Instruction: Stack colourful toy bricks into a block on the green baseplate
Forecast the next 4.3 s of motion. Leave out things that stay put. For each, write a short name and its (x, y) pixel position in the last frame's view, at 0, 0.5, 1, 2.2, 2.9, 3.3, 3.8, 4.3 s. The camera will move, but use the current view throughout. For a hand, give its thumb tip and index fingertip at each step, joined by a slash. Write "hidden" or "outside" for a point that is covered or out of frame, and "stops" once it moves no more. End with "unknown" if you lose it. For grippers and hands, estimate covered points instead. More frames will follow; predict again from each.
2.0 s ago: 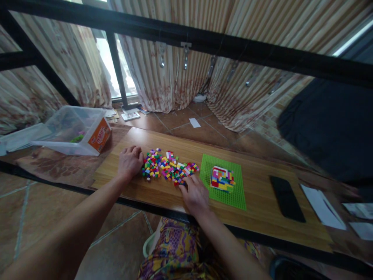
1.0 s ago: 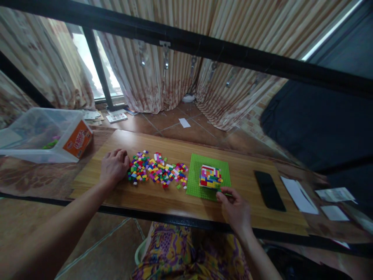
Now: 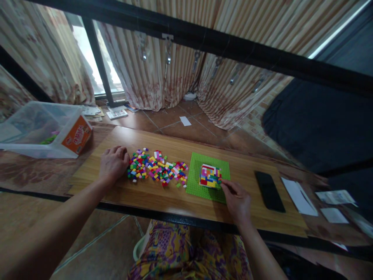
right hand: (223, 185)/(220, 183) (223, 187)/(218, 181) (223, 189)/(219, 181) (196, 187)/(192, 183) (176, 191)/(172, 191) (206, 195)/(202, 193) (174, 184)/(170, 180) (165, 181)/(166, 179)

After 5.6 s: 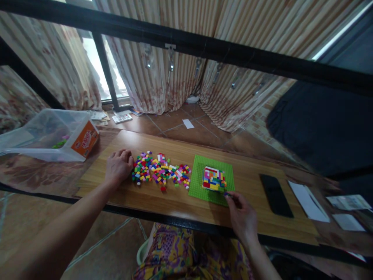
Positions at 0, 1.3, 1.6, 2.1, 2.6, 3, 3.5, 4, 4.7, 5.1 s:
small blue brick: (226, 194) (224, 187) (223, 186) (224, 185) hidden hidden hidden hidden hidden hidden
right hand: (227, 196)/(227, 195) (225, 189)/(228, 186) (224, 189)/(227, 186) (223, 189)/(226, 186) (228, 189)/(232, 187) (179, 191)/(176, 190) (145, 188)/(139, 187) (137, 182)/(135, 178) (138, 183)/(138, 182) (148, 179)/(149, 178)

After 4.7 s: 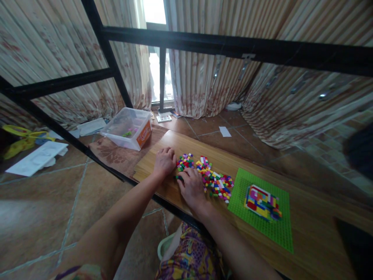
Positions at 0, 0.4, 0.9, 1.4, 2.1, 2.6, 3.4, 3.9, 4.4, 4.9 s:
small dark green brick: hidden hidden hidden hidden hidden hidden hidden hidden (205, 202) (256, 222)
right hand: (179, 180)/(178, 178) (192, 179)/(191, 179) (213, 195)/(208, 191) (216, 199)/(210, 196) (219, 199)/(216, 193) (215, 200)/(212, 203) (219, 199)/(214, 198) (208, 198)/(205, 197) (208, 205)/(205, 205) (258, 225)/(257, 222)

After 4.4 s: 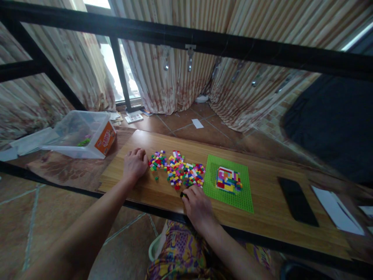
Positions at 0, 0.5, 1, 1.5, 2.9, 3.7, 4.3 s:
small dark green brick: (182, 194) (225, 199) (238, 189) (237, 188) (236, 187) (236, 187) hidden
right hand: (185, 197)/(182, 197) (227, 201)/(226, 199) (239, 190)/(241, 192) (239, 188)/(242, 192) (240, 189)/(240, 192) (235, 188)/(239, 189) (242, 187)/(241, 194)

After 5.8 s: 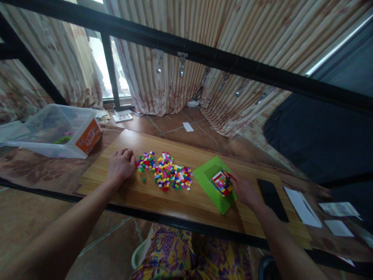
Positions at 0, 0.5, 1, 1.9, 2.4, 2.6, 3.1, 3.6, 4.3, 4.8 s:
green baseplate with colourful brick block: (217, 183) (225, 186) (206, 187) (209, 185) stops
small dark blue brick: hidden hidden hidden hidden hidden hidden (173, 193) (227, 181) (218, 177) (219, 178)
right hand: (230, 179)/(225, 175) (233, 179)/(225, 176) (213, 179)/(207, 176) (218, 176)/(210, 172) (169, 198)/(169, 195) (169, 198)/(170, 197) (175, 195)/(172, 196) (229, 183)/(224, 181) (220, 176)/(219, 178) (222, 177)/(219, 178)

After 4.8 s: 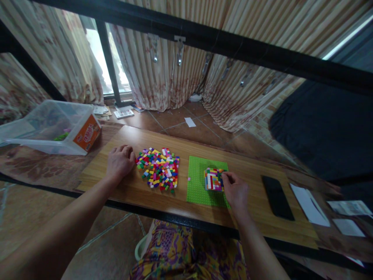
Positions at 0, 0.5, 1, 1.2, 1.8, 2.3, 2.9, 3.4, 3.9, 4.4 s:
small red brick: hidden hidden hidden hidden hidden hidden (165, 174) (218, 182) (227, 177) (223, 174)
right hand: (223, 174)/(221, 175) (224, 173)/(221, 175) (224, 173)/(222, 176) (224, 176)/(223, 176) (169, 193)/(167, 192) (172, 182)/(165, 180) (166, 176)/(163, 177) (220, 184)/(216, 180) (227, 176)/(225, 178) (225, 174)/(223, 174)

